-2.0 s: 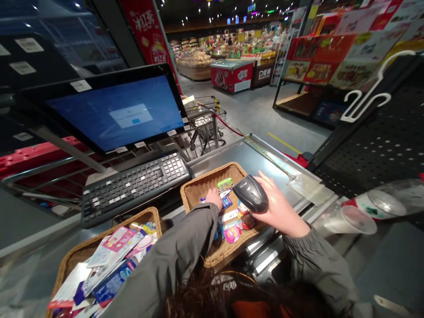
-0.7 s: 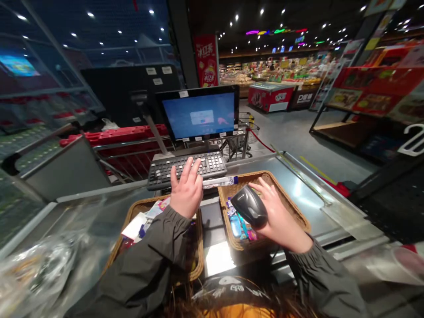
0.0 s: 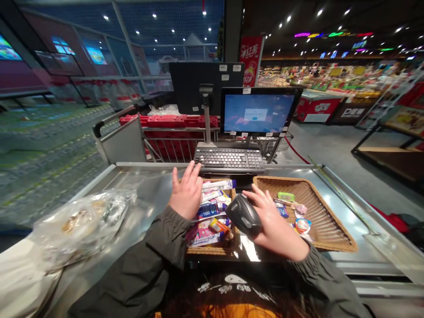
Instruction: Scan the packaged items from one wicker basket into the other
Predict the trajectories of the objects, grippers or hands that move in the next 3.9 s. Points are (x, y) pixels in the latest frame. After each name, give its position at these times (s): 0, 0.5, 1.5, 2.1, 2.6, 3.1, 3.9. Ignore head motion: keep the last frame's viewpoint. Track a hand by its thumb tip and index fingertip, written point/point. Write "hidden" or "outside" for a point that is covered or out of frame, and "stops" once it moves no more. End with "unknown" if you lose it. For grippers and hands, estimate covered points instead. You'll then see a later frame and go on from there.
black handheld barcode scanner: (244, 215) (244, 217) (267, 214) (333, 208) (332, 202) (336, 204) (283, 203)
white and purple candy stick pack: (217, 185) (217, 185) (217, 194) (209, 195) stops
white and purple candy stick pack: hidden hidden hidden (283, 200) (276, 199) (285, 193) (262, 169)
left hand: (200, 190)/(205, 187) (198, 189)/(203, 186) (219, 219)/(218, 210) (274, 204)/(271, 201) (274, 208)/(273, 208) (277, 188)/(278, 190) (247, 170)/(248, 175)
right hand: (248, 227)/(238, 206) (249, 231)/(239, 207) (272, 229)/(262, 206) (330, 221)/(327, 201) (327, 213)/(326, 193) (331, 215)/(329, 197) (288, 215)/(279, 198)

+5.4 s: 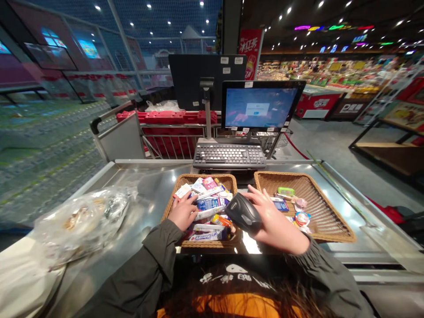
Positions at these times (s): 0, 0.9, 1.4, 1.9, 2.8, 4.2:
black handheld barcode scanner: (243, 213) (348, 210) (340, 198) (335, 191) (307, 193) (246, 200)
small blue gum box: (280, 204) (280, 204) (280, 204) (278, 193) (272, 164) (208, 180)
left hand: (195, 212)/(197, 217) (279, 207)/(279, 202) (277, 208)/(280, 204) unknown
right hand: (248, 227)/(237, 205) (340, 223)/(342, 201) (338, 209)/(335, 190) (334, 201)/(332, 183) (310, 205)/(302, 186) (249, 215)/(238, 195)

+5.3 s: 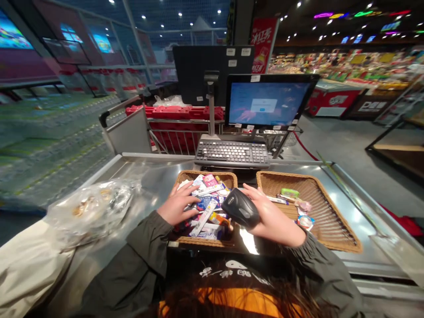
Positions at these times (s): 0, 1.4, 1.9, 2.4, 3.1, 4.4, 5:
black handheld barcode scanner: (240, 208) (341, 197) (355, 199) (354, 199) (288, 200) (241, 209) (358, 213)
long blue and green candy tube: hidden hidden (293, 209) (306, 174) (265, 177) (187, 200) (192, 197)
left hand: (197, 210)/(200, 204) (288, 215)/(285, 215) (292, 207)/(287, 201) (288, 175)/(290, 177) (251, 177)/(256, 179) (182, 207)/(181, 202) (286, 209)/(286, 198)
right hand: (245, 224)/(234, 203) (338, 210)/(336, 188) (349, 212)/(352, 187) (347, 210)/(353, 185) (292, 214)/(283, 187) (244, 224)/(233, 200) (348, 225)/(356, 202)

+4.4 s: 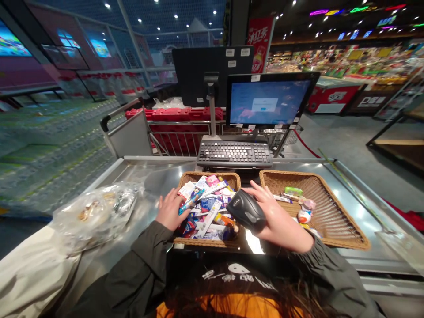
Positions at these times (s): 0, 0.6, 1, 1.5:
black handheld barcode scanner: (246, 209) (363, 209) (388, 208) (379, 203)
left hand: (187, 209)/(185, 204) (290, 207)/(290, 196) (313, 204)/(311, 197) (321, 196)/(318, 195)
right hand: (249, 224)/(238, 200) (353, 221)/(360, 198) (377, 218)/(387, 197) (374, 213)/(380, 192)

